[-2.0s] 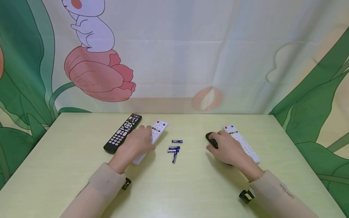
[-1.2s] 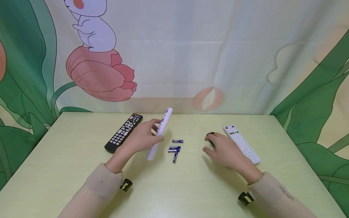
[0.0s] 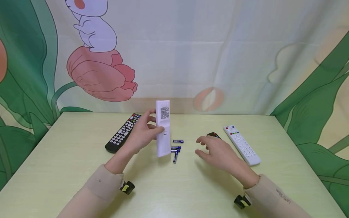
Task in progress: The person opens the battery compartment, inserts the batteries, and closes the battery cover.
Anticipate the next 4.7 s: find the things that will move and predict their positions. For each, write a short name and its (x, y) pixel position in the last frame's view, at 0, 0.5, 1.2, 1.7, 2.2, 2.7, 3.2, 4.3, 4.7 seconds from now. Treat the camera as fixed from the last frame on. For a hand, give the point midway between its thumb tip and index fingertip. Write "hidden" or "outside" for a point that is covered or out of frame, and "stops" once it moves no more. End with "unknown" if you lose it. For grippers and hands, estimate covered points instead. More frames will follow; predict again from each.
white remote with QR code: (164, 128) (166, 129) (172, 132) stops
white battery cover: (165, 144) (169, 145) (178, 147) (181, 147) (182, 146) (182, 146) (183, 146) (183, 143) (185, 142)
left hand: (159, 119) (160, 119) (165, 121) stops
right hand: (190, 143) (184, 142) (173, 144) (173, 142) (173, 140) (174, 139) (175, 140) (176, 138) (177, 137)

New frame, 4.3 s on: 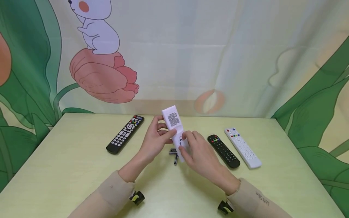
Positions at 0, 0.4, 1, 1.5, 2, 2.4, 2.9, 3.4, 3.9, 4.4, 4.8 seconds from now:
white remote with QR code: (176, 133) (175, 134) (170, 132) (167, 132) (165, 132) (165, 133) (164, 133) (162, 132) stops
white battery cover: (184, 145) (186, 144) (193, 141) (195, 148) (196, 152) (197, 154) hidden hidden hidden hidden hidden
blue battery: (176, 160) (176, 160) (176, 160) (176, 160) (176, 160) (176, 160) (176, 160) (176, 160) (179, 162) (184, 159) (186, 159)
left hand: (169, 123) (168, 123) (163, 122) (160, 121) (158, 121) (159, 121) (158, 121) (156, 121) stops
right hand: (177, 140) (178, 138) (184, 137) (187, 144) (188, 148) (189, 149) (183, 148) (175, 153) (174, 157) (178, 158) (180, 152)

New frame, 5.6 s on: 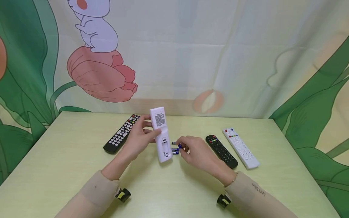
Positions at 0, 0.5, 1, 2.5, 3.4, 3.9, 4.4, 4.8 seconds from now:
white remote with QR code: (161, 134) (164, 135) (166, 135) (169, 135) (169, 135) (170, 135) (171, 133) (169, 130)
blue battery: (181, 147) (179, 145) (175, 146) (174, 150) (174, 150) (175, 150) (175, 149) (173, 145)
left hand: (156, 123) (158, 123) (160, 123) (163, 123) (163, 123) (163, 123) (164, 121) (161, 119)
right hand: (174, 144) (173, 143) (171, 144) (169, 143) (169, 143) (170, 143) (172, 136) (173, 134)

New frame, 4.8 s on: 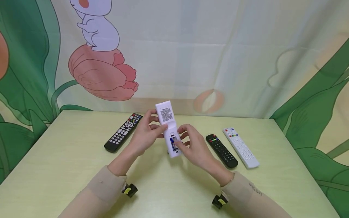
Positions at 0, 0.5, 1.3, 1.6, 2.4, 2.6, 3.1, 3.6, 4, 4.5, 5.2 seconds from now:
white remote with QR code: (169, 130) (163, 126) (161, 127) (160, 127) (161, 128) (161, 128) (161, 128) (161, 128) (162, 128) (163, 129) (164, 130)
blue battery: (173, 144) (166, 140) (164, 141) (162, 142) (163, 143) (163, 143) (164, 143) (164, 143) (165, 144) (166, 144) (169, 143)
blue battery: hidden (179, 143) (178, 142) (177, 142) (178, 143) (178, 142) (180, 136) (181, 133) (181, 136) (178, 138) (174, 141)
left hand: (162, 118) (156, 115) (155, 116) (154, 117) (155, 117) (155, 117) (156, 118) (155, 117) (155, 118) stops
right hand: (173, 133) (178, 136) (177, 138) (177, 140) (178, 141) (177, 138) (178, 134) (179, 132) (178, 134) (176, 136) (174, 143)

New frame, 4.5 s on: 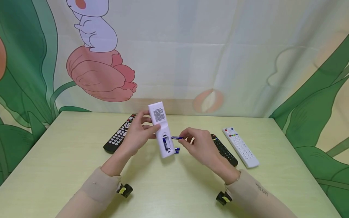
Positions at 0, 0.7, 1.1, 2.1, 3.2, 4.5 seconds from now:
blue battery: (165, 144) (168, 144) (169, 144) (171, 141) stops
right hand: (176, 137) (173, 144) (171, 145) (173, 139) (174, 134) (178, 135)

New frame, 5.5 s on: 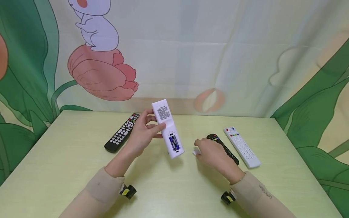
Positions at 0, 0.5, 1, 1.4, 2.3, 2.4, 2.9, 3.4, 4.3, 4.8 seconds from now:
white remote with QR code: (168, 128) (168, 129) (168, 129) (168, 129) (168, 130) (168, 130) (168, 131) (169, 132) (171, 134) (173, 135)
white battery cover: (196, 153) (196, 154) (196, 155) (196, 155) (195, 151) (194, 149) (189, 144) (182, 148) (178, 152) (178, 152)
left hand: (160, 117) (160, 118) (160, 118) (160, 119) (160, 119) (161, 119) (160, 120) (162, 121) (164, 122) (166, 123)
right hand: (190, 145) (191, 147) (190, 149) (191, 148) (188, 141) (188, 140) (184, 137) (180, 140) (175, 144) (175, 141)

